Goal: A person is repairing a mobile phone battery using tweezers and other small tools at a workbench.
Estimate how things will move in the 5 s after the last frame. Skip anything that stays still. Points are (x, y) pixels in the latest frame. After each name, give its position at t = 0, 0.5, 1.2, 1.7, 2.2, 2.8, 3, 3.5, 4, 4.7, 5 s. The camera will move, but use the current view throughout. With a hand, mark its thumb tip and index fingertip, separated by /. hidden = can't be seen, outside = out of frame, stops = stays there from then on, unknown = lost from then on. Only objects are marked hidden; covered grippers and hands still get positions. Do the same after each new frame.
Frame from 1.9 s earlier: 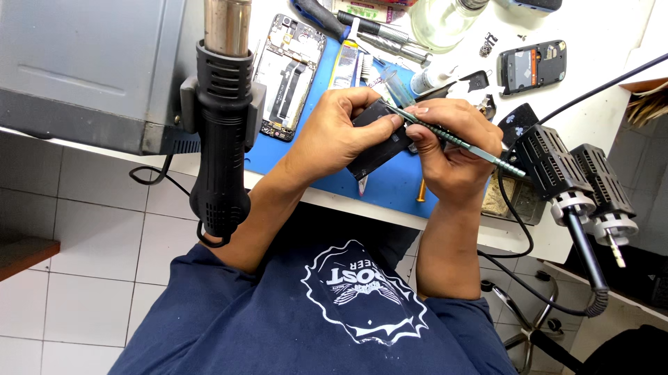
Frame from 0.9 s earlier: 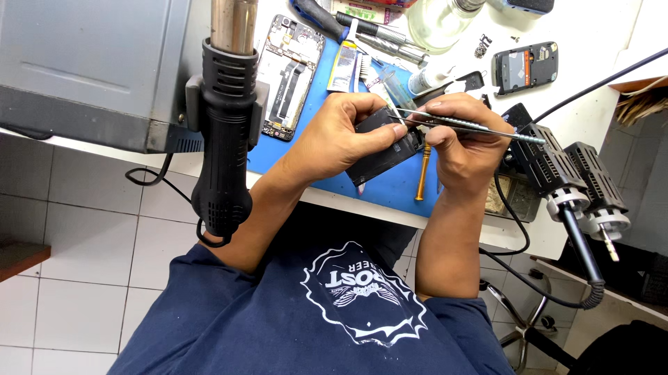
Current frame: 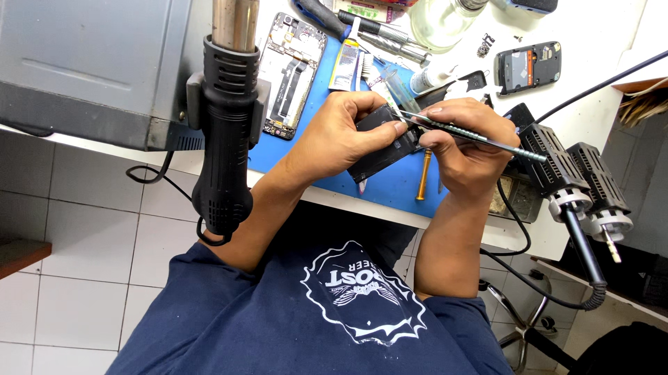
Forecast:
black phone battery: (380, 144) (380, 144) (381, 149) (387, 155) (398, 150) (377, 116) (378, 117) (378, 116) (377, 117) stops
green-handled metal tweezers: (472, 135) (468, 133) (475, 125) (484, 122) (501, 109) (480, 122) (477, 121) (478, 121) (476, 120) (468, 120) (463, 120)
left hand: (397, 128)/(395, 128) (396, 127)/(394, 128) (402, 133)/(401, 133) (407, 150)/(405, 100) (415, 138)/(413, 70) (381, 92)/(370, 42) (382, 94)/(370, 42) (381, 93)/(371, 42) (383, 93)/(371, 41) (383, 95)/(372, 42) (386, 98)/(374, 43)
right hand: (419, 137)/(432, 118) (416, 135)/(427, 116) (440, 126)/(438, 112) (445, 122)/(441, 113) (475, 101)/(456, 97) (441, 114)/(448, 97) (436, 114)/(445, 96) (437, 111)/(444, 96) (437, 112)/(443, 96) (429, 112)/(438, 96) (425, 112)/(434, 96)

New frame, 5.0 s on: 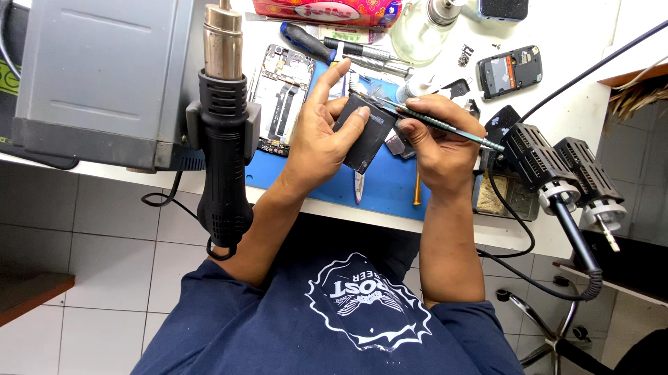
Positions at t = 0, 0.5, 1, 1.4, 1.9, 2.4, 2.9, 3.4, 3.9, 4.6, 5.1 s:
black phone battery: (362, 132) (364, 133) (362, 130) (365, 131) (371, 133) (370, 132) (368, 129) (369, 129) (380, 144) (392, 119) (389, 106)
green-handled metal tweezers: (438, 124) (445, 124) (435, 129) (425, 130) (439, 114) (439, 108) (434, 124) (411, 131) (437, 121) (479, 118) (471, 121)
left hand: (366, 110)/(351, 63) (368, 111)/(352, 63) (364, 107)/(346, 59) (367, 107)/(351, 61) (374, 112)/(360, 62) (375, 111)/(356, 59) (369, 112)/(345, 52) (372, 125)/(347, 53) (378, 139)/(366, 56) (399, 106)/(406, 98) (396, 88)/(397, 80)
right hand: (401, 119)/(409, 105) (413, 116)/(418, 101) (400, 123)/(409, 110) (388, 123)/(394, 107) (409, 105)/(410, 103) (423, 95)/(415, 96) (425, 108)/(415, 95) (388, 107)/(385, 105) (401, 116)/(404, 131) (448, 87)/(437, 85) (428, 96)/(429, 95)

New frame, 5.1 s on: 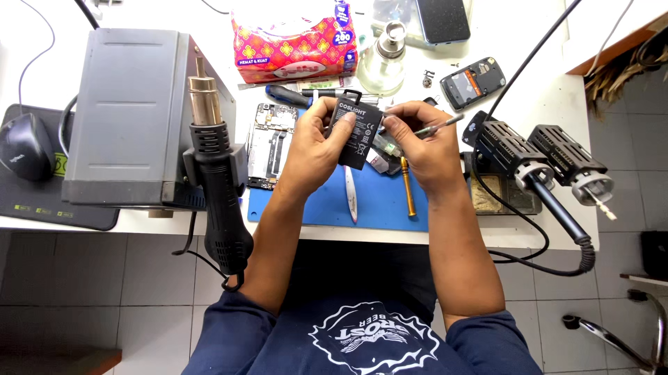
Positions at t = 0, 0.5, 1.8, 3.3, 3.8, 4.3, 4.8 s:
black phone battery: (354, 132) (353, 136) (353, 141) (360, 151) (359, 146) (354, 142) (350, 139)
left hand: (355, 116)/(356, 110) (363, 123)/(358, 119) (354, 124)/(358, 119) (365, 135)/(370, 137) (363, 129)/(369, 128) (355, 122)/(362, 122) (348, 122)/(354, 118)
right hand: (385, 117)/(386, 116) (379, 114)/(382, 119) (399, 108)/(402, 114) (379, 125)/(379, 137) (387, 119)/(379, 129) (391, 126)/(380, 122) (459, 105)/(404, 106)

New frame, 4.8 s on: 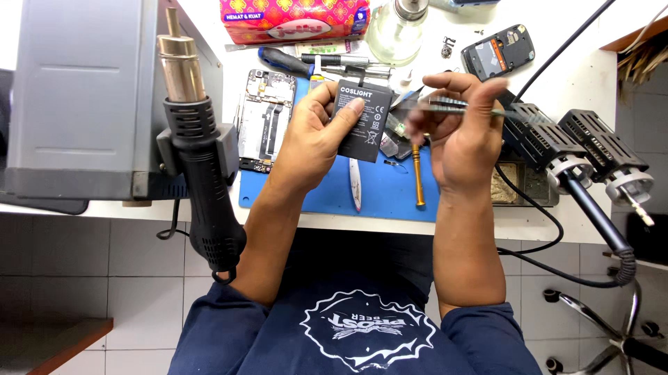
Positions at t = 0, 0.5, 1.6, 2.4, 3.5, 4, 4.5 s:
green-handled metal tweezers: (459, 107) (451, 123) (446, 128) (456, 118) (465, 116) (429, 132) (411, 148)
left hand: (360, 101)/(366, 96) (361, 105)/(362, 92) (356, 101)/(357, 90) (356, 100)/(360, 89) (364, 111)/(371, 95) (359, 108)/(365, 97) (361, 115)/(367, 107)
right hand: (502, 89)/(427, 84) (418, 108)/(411, 88) (408, 110)/(406, 94) (420, 105)/(415, 91) (437, 92)/(423, 82) (404, 100)/(393, 90) (386, 102)/(383, 105)

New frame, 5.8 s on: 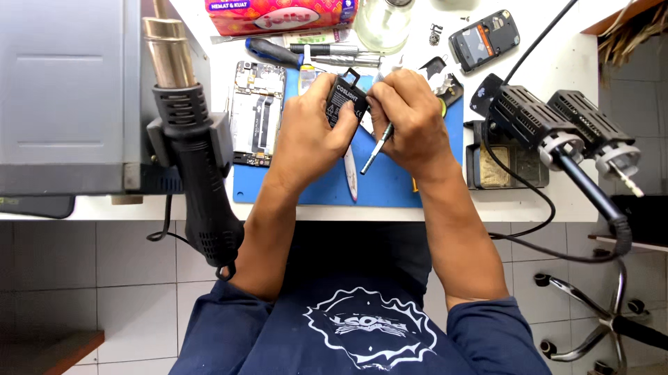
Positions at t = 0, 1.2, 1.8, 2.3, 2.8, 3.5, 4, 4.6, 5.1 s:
black phone battery: (342, 109) (337, 109) (347, 109) (343, 82) (331, 85) (326, 85) (329, 86) (337, 94) (330, 87)
green-handled metal tweezers: (383, 139) (428, 114) (421, 117) (422, 105) (402, 117) (408, 118) (402, 111) (424, 112) (385, 136)
left hand: (349, 105)/(346, 100) (345, 93)/(334, 78) (357, 104)/(357, 60) (371, 89)/(377, 94) (350, 87)/(344, 89) (343, 89)/(333, 84) (350, 90)/(342, 86) (355, 97)/(344, 85) (351, 88)/(349, 77)
right hand: (371, 92)/(371, 96) (389, 89)/(381, 85) (386, 91)/(385, 103) (386, 77)/(380, 92) (385, 89)/(380, 100) (369, 97)/(366, 89) (384, 88)/(379, 93) (389, 84)/(380, 75) (366, 101)/(354, 71)

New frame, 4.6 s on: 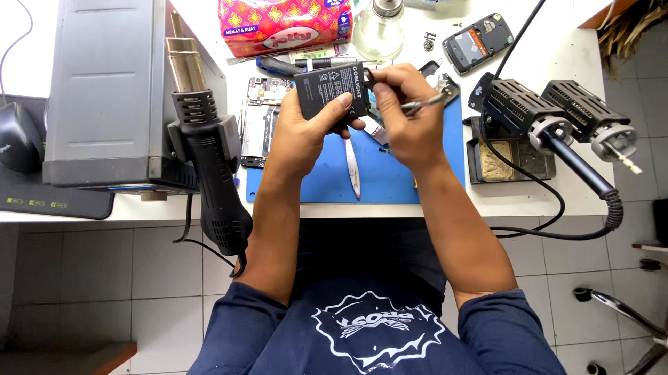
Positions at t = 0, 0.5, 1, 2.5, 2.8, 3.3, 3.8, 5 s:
black phone battery: (332, 96) (325, 90) (331, 99) (319, 97) (320, 97) (326, 100) (337, 112) (300, 85)
green-handled metal tweezers: (413, 106) (378, 130) (383, 138) (391, 105) (384, 109) (393, 105) (402, 106) (380, 110)
left hand: (348, 96)/(339, 88) (343, 89)/(342, 81) (339, 84)/(336, 74) (327, 72)/(323, 83) (332, 76)/(327, 88) (341, 78)/(332, 87) (354, 92)/(346, 96) (294, 60)/(298, 67)
right hand: (379, 83)/(370, 76) (359, 100)/(344, 73) (368, 102)/(350, 77) (364, 90)/(362, 94) (355, 98)/(354, 95) (368, 89)/(367, 97) (387, 76)/(384, 85) (364, 109)/(358, 111)

